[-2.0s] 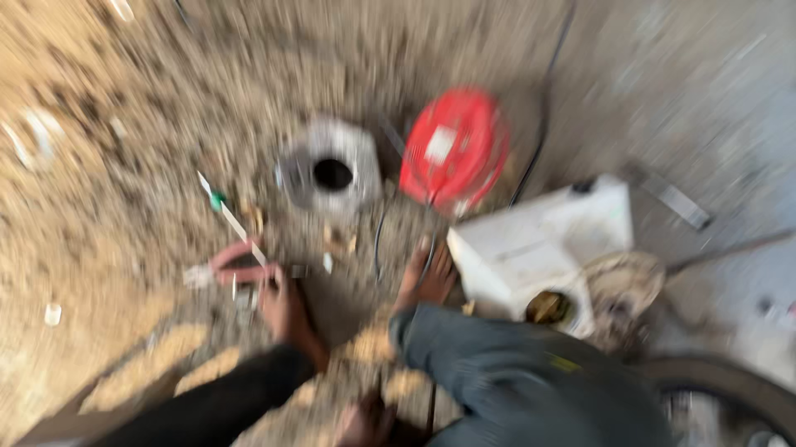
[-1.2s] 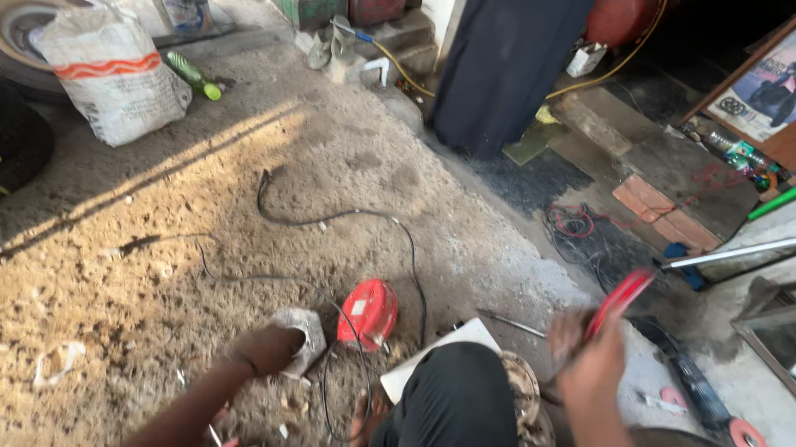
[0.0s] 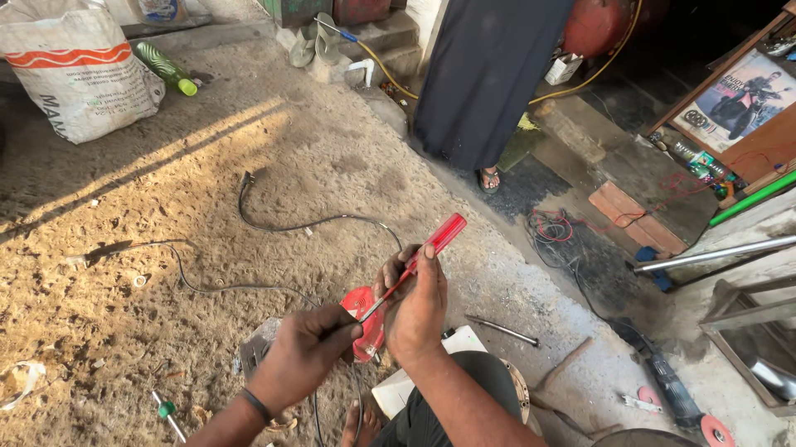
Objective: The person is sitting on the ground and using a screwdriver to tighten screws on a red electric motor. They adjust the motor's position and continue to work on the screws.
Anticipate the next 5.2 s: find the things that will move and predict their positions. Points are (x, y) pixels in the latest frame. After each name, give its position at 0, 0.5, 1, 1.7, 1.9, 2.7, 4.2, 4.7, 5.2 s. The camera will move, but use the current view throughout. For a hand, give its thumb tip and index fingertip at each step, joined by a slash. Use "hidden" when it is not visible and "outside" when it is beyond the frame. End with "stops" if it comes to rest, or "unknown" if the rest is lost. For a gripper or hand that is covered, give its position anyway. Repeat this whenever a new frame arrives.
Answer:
red screwdriver handle: (438, 240) (460, 233) (283, 269) (267, 274) (247, 275) (222, 293) (203, 296) (214, 294) (207, 291)
metal screwdriver shaft with red sleeve: (386, 297) (406, 287) (366, 295) (307, 307) (290, 311) (369, 269) (292, 299) (298, 290) (293, 296)
left hand: (361, 335)/(360, 343) (336, 337)/(332, 349) (282, 277)/(296, 272) (273, 279)/(285, 277) (247, 267)/(260, 264) (250, 300)/(249, 285) (222, 274)/(239, 273) (249, 277)/(253, 272) (236, 276)/(247, 272)
right hand: (433, 248)/(404, 261) (456, 239)/(428, 249) (309, 307)/(301, 283) (297, 311)/(289, 312) (289, 317)/(297, 328) (384, 263)/(374, 263) (314, 318)/(303, 299) (318, 313)/(309, 292) (315, 317)/(308, 303)

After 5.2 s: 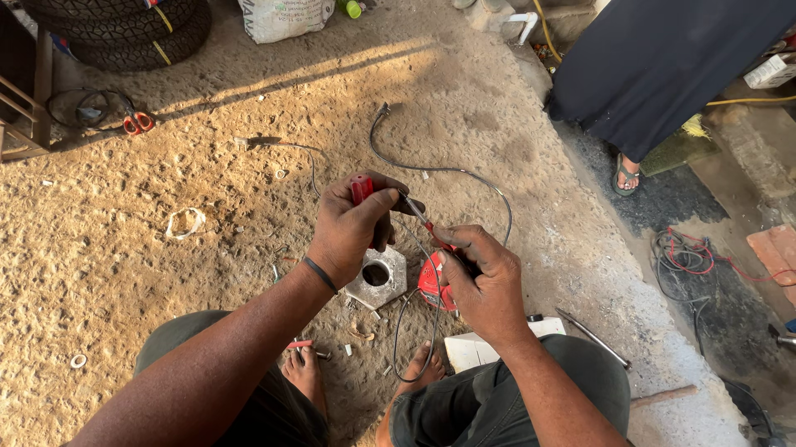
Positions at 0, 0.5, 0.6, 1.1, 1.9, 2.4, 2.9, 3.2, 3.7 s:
red screwdriver handle: (363, 195) (371, 201) (372, 201) (370, 201) (378, 205) (372, 199) (371, 200) (361, 195) (382, 240)
metal screwdriver shaft with red sleeve: (429, 227) (433, 229) (437, 230) (434, 231) (437, 235) (433, 232) (433, 236) (420, 240) (453, 229)
left hand: (391, 190)/(399, 191) (401, 198)/(411, 194) (404, 200)/(410, 198) (398, 200)/(406, 201) (413, 205)/(414, 204) (400, 203)/(405, 198) (398, 202)/(404, 201) (384, 189)/(395, 189) (402, 193)/(408, 229)
right hand: (442, 255)/(441, 240) (442, 250)/(433, 239) (446, 249)/(434, 240) (442, 249)/(439, 235) (438, 253)/(442, 248) (432, 250)/(444, 248) (432, 253)/(441, 251) (423, 256)/(427, 252) (449, 242)/(450, 242)

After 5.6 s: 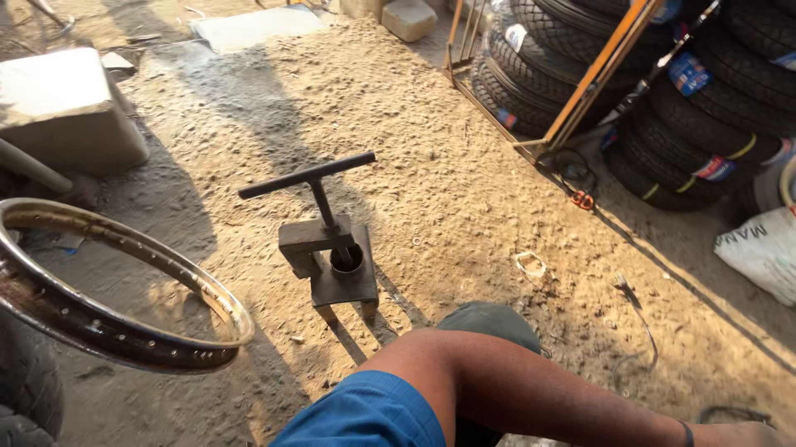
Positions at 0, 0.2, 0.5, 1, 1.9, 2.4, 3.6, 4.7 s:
right hand: (687, 399)/(673, 400) (704, 423)/(686, 423) (695, 439)/(672, 440) outside outside outside outside outside

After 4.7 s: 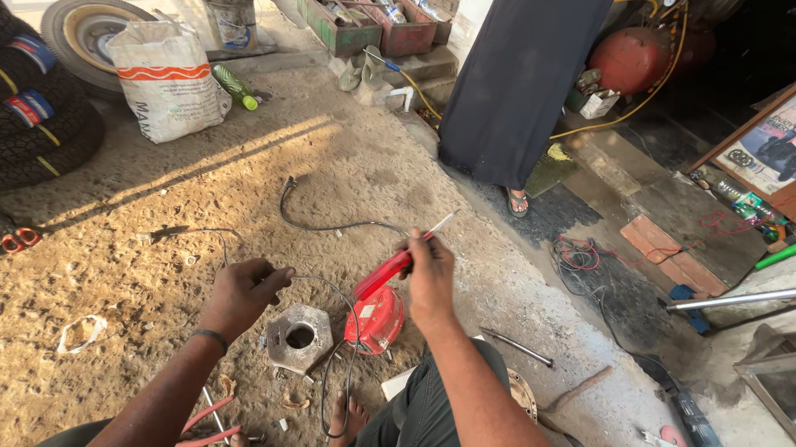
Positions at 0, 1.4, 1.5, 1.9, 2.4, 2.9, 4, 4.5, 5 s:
red electric motor: (374, 320) (325, 277) (307, 285) (307, 285) (298, 253) (312, 255) (209, 209) (188, 332) (237, 347)
red screwdriver handle: (382, 276) hidden hidden (402, 277) (411, 287) (420, 298) (379, 244) (404, 329) (422, 342)
metal screwdriver shaft with red sleeve: (432, 231) (388, 292) (388, 288) (387, 272) (386, 272) (385, 272) (367, 190) (407, 253) (436, 247)
left hand: (288, 273)/(281, 283) (206, 319)/(203, 308) (226, 316)/(223, 304) (227, 316)/(223, 315) (218, 386)/(209, 362) (212, 373)/(198, 340) (250, 282)/(220, 256) (308, 244)/(318, 250) (325, 257)/(332, 254)
right hand: (417, 233)/(404, 248) (385, 313)/(402, 303) (395, 280)/(405, 282) (393, 288)/(403, 276) (343, 308)/(368, 273) (367, 294)/(387, 280) (345, 206)/(345, 207) (385, 257)/(379, 278) (427, 255)/(401, 279)

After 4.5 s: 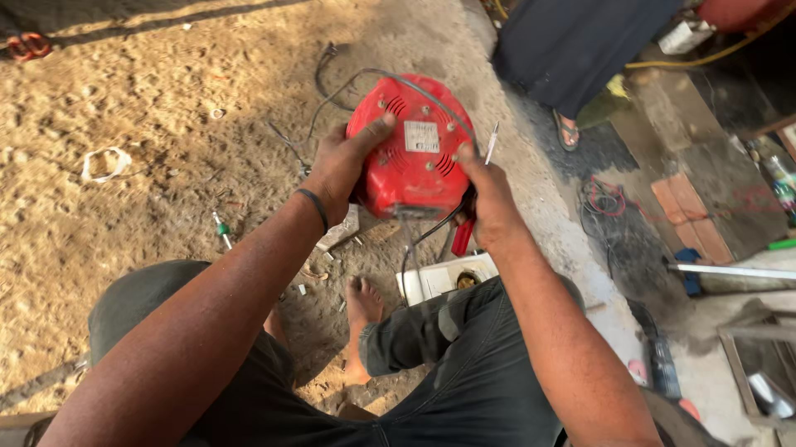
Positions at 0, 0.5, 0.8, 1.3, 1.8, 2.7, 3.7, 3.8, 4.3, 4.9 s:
red electric motor: (412, 145) (467, 180) (528, 166) (552, 162) (666, 260) (689, 301) (592, 278) (583, 274) (554, 262) (549, 257)
red screwdriver handle: (464, 231) (479, 248) (491, 228) (497, 207) hidden hidden (542, 331) (529, 349) (503, 344) (549, 395)
metal screwdriver shaft with red sleeve: (489, 149) (520, 150) (537, 151) (531, 140) (593, 287) (585, 280) (603, 306) (599, 314) (512, 313) (508, 319)
left hand: (386, 110)/(383, 123) (407, 129)/(402, 132) (394, 128)/(405, 130) (406, 159)/(396, 127) (471, 278)/(471, 198) (519, 329)/(510, 236) (496, 294)/(485, 223) (493, 285)/(482, 217) (487, 275)/(474, 211) (496, 284)/(483, 210)
right hand: (465, 147)/(446, 172) (512, 156)/(471, 177) (526, 139)/(498, 163) (501, 133)/(489, 140) (577, 242)/(554, 246) (561, 266)/(568, 254) (574, 281)/(570, 292) (559, 298)/(554, 301) (486, 345)/(485, 335) (528, 390)/(550, 368)

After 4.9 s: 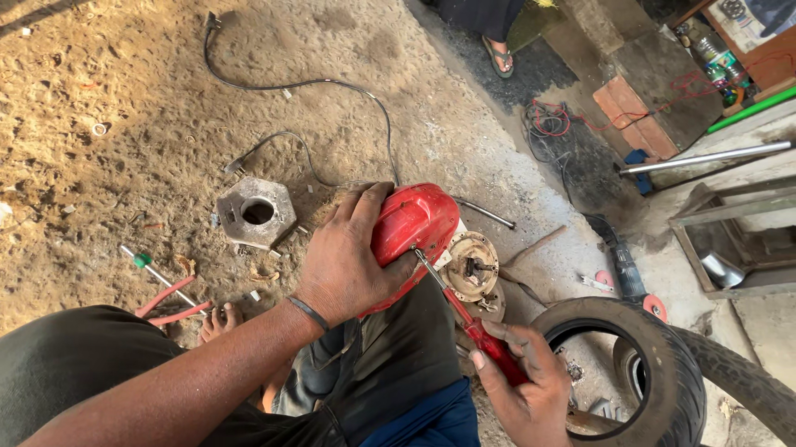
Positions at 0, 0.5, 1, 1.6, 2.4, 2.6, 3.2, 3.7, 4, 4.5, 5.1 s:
red electric motor: (412, 236) (420, 231) (419, 229) (425, 237) (413, 271) (385, 261) stops
red screwdriver handle: (498, 354) (507, 355) (510, 356) (500, 349) (411, 150) (388, 154) (335, 170) (382, 152) (378, 161) (367, 170) (349, 167)
metal screwdriver shaft with red sleeve: (444, 287) (454, 295) (453, 295) (448, 295) (368, 81) (338, 99) (266, 115) (320, 127) (327, 150) (312, 162) (204, 72)
left hand: (415, 259)/(383, 182) (420, 266)/(390, 186) (422, 267)/(389, 187) (418, 271)/(391, 188) (382, 214)/(393, 204) (340, 149)/(353, 140) (235, 84)/(264, 98) (311, 143)/(314, 134) (317, 162)/(325, 145) (296, 177)/(311, 152) (208, 72)/(210, 48)
right hand: (477, 354)/(494, 326) (504, 361)/(496, 336) (498, 358)/(500, 327) (482, 348)/(487, 323) (395, 145)/(402, 114) (370, 159)/(370, 131) (318, 184)/(317, 163) (365, 165)/(358, 136) (362, 169)/(348, 142) (348, 185)/(337, 155) (327, 182)/(320, 147)

